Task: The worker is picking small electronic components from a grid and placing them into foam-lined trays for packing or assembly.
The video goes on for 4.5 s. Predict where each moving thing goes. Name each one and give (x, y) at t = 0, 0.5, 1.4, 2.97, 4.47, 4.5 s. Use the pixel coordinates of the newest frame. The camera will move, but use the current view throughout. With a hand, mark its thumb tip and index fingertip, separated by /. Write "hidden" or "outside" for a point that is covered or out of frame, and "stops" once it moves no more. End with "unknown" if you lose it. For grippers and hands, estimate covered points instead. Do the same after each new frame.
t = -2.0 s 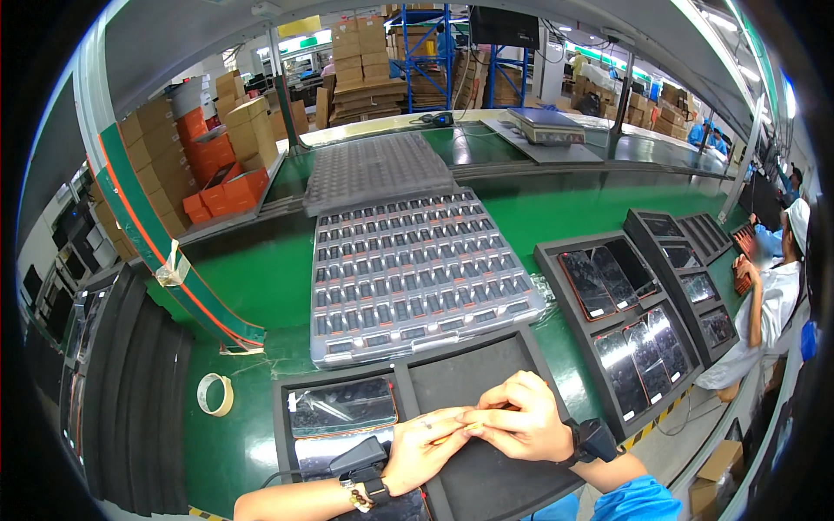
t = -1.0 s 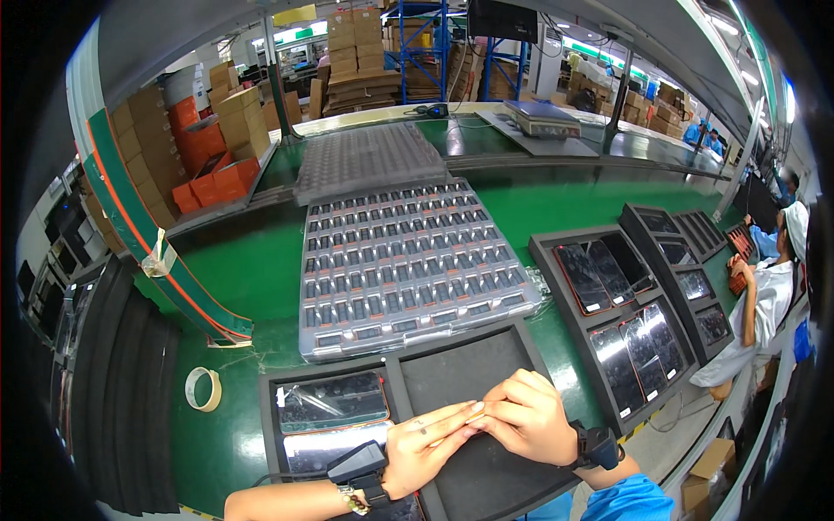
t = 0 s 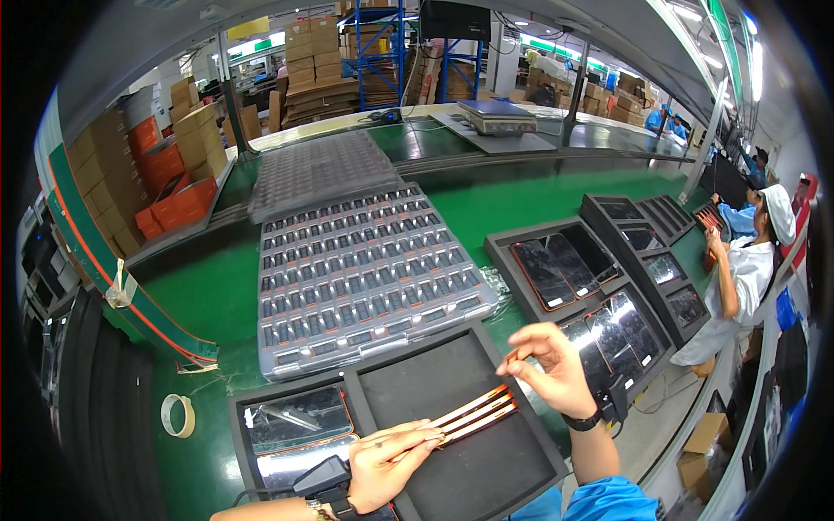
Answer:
small orange and black component: (509, 357) (496, 369) (488, 390) (507, 396) hidden hidden
right hand: (510, 365)/(510, 356) (495, 370)/(503, 369) (491, 389)/(494, 384) (512, 393)/(508, 385) (459, 444)/(440, 434) (458, 444)/(440, 432)

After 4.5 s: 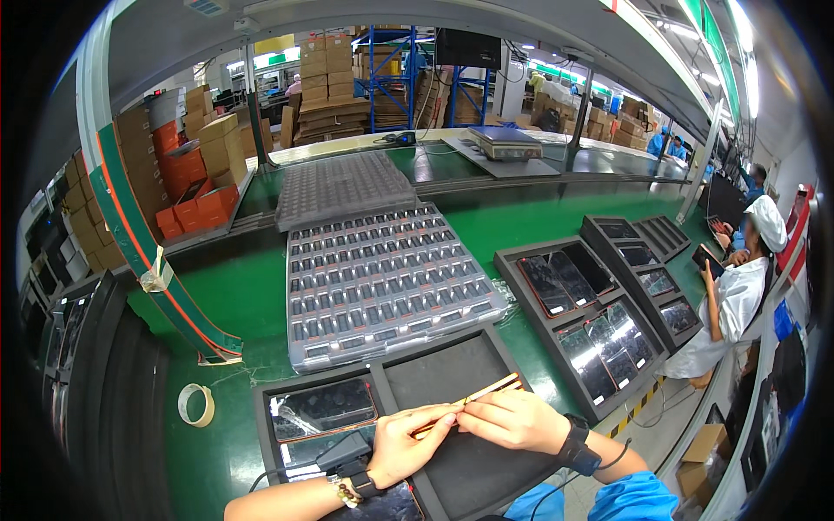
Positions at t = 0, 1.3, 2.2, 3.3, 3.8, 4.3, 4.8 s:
stack of three orange-edged phones: (463, 404) (471, 404) (467, 405) (429, 363) (432, 368) (450, 410) (471, 444)
left hand: (452, 418)/(455, 405) (439, 408)/(450, 398) (435, 409)/(447, 399) (449, 401)/(424, 342) (448, 401)/(439, 345) (477, 445)/(456, 392) (496, 479)/(485, 423)
right hand: (474, 429)/(459, 416) (528, 391)/(532, 376) (509, 416)/(512, 399) (523, 317)/(515, 309) (506, 327)/(498, 326) stops

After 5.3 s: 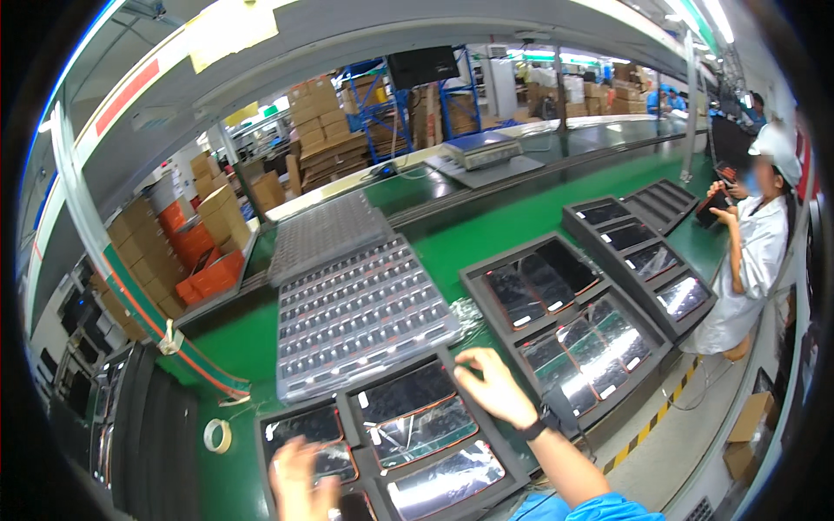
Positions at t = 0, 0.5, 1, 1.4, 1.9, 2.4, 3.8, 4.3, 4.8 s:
stack of three orange-edged phones: (424, 432) (417, 447) (576, 414) (610, 343) (606, 335) (606, 330) (581, 356) stops
black foam phone tray: (375, 449) (359, 456) (481, 398) (574, 314) (566, 309) (568, 307) (554, 313) stops
black foam phone tray: (107, 419) (107, 419) (107, 419) (107, 419) (107, 419) (107, 419) (107, 419) (114, 435) (211, 495)
left hand: (334, 483)/(319, 449) outside/(246, 520) (255, 426)/(276, 405) (449, 260)/(458, 256) (517, 353)/(500, 324) (550, 352)/(503, 324) (133, 430)/(112, 414) (134, 466)/(117, 444) outside
right hand: (459, 372)/(462, 361) (480, 443)/(477, 430) (627, 443)/(607, 445) (636, 378)/(636, 363) (642, 368)/(639, 357) (639, 367)/(641, 359) (587, 420)/(578, 436) (489, 439)/(496, 452) outside

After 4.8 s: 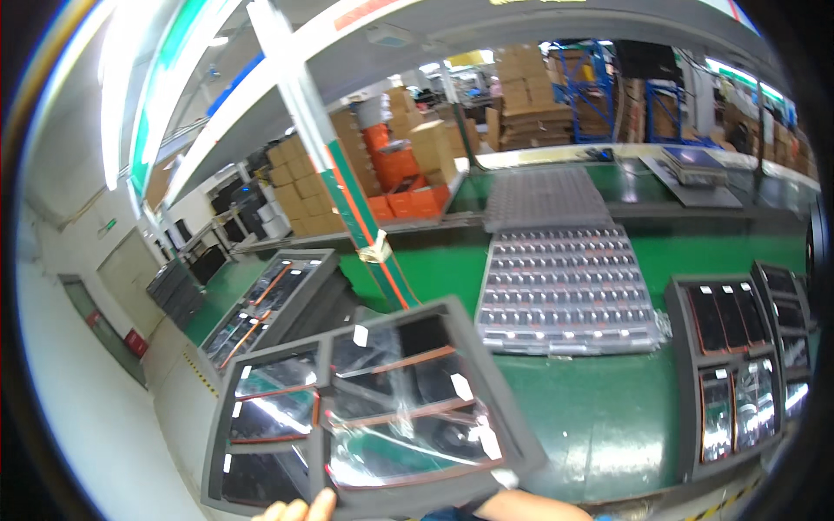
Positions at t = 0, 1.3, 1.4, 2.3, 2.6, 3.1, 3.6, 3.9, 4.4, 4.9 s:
black foam phone tray: (358, 414) (524, 433) stops
orange-edged phone: (265, 477) (456, 472) (463, 475) (463, 447) (468, 446) (466, 448) (466, 458) (458, 473) (457, 455) (458, 447)
orange-edged phone: (274, 417) (474, 425) (474, 425) (474, 425) (474, 425) (479, 422) (473, 434) (459, 467) (458, 451) (457, 451)
orange-edged phone: (278, 374) (483, 388) stops
left hand: (331, 502)/(326, 493) (489, 493)/(504, 467) (476, 473)/(482, 453) (464, 468)/(469, 443) (469, 452)/(476, 410) (468, 462)/(475, 410) (467, 475)/(472, 423) (455, 484)/(458, 464) (455, 478)/(471, 440) (470, 441)/(476, 416)
right hand: (410, 483)/(399, 455) (694, 481)/(685, 455) (665, 476)/(650, 467) (652, 458)/(640, 461) stops

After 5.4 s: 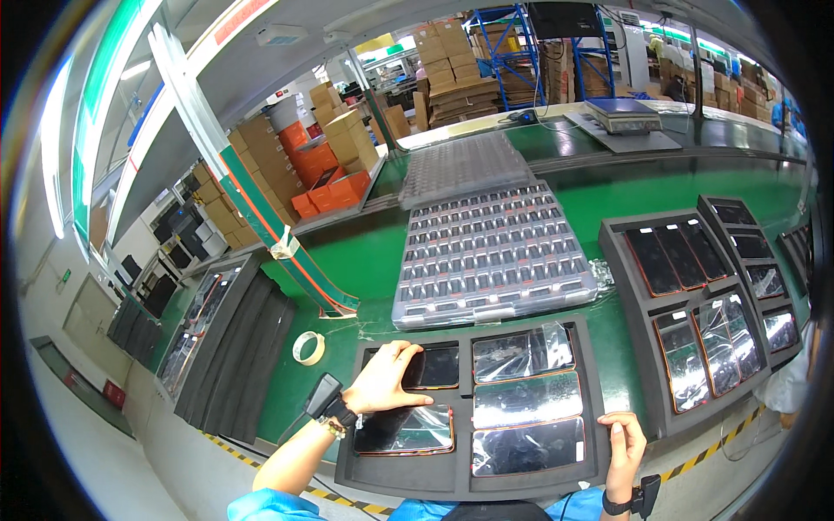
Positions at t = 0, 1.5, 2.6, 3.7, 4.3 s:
orange-edged phone: (404, 430) (405, 435) (408, 440) (414, 413) (427, 421)
orange-edged phone: (404, 434) (406, 439) (409, 445) (412, 405) (427, 414)
orange-edged phone: (414, 367) (405, 426) (408, 433) (412, 418) (416, 424)
left hand: (428, 401)/(417, 347) (399, 462)/(394, 402) (400, 463)/(395, 415) (417, 435)/(407, 394) (416, 427)/(435, 407)
right hand: (616, 423)/(604, 427) (614, 427)/(604, 429) (619, 426)/(609, 428) (626, 421)/(615, 426) (501, 302)/(505, 303)

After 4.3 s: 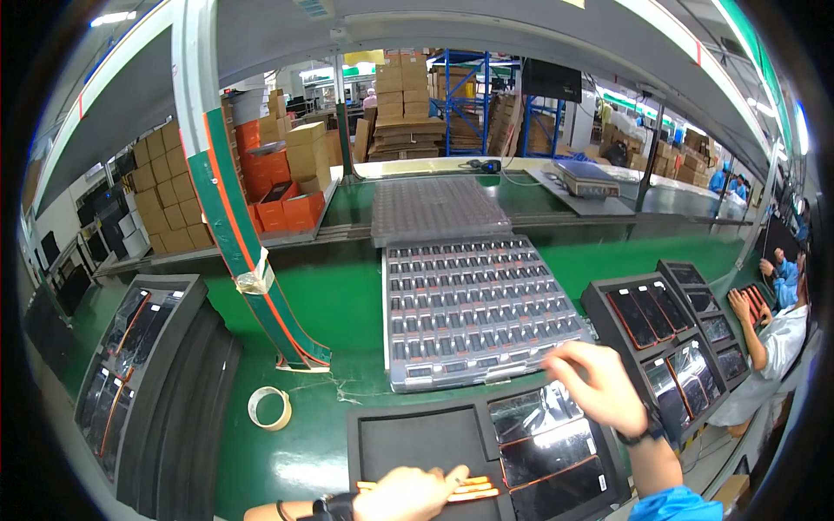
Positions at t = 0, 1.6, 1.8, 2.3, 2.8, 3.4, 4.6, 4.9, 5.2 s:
small orange and black component: hidden hidden hidden (544, 273) (545, 273) (532, 273) (514, 263) (472, 428) (473, 479)
left hand: (439, 499)/(454, 475) (444, 496)/(461, 476) (444, 495)/(460, 477) (445, 495)/(460, 479) (446, 495)/(461, 478) (445, 496)/(464, 475) (443, 499)/(464, 473) (469, 512)/(460, 469) (462, 496)/(455, 462)
right hand: (547, 365)/(544, 366) (545, 260)/(553, 255) (543, 268)/(551, 270) (541, 274)/(552, 272) (542, 272)/(555, 267) (530, 276)/(541, 267) (509, 270)/(519, 266) (471, 434)/(471, 424) (480, 486)/(473, 473)

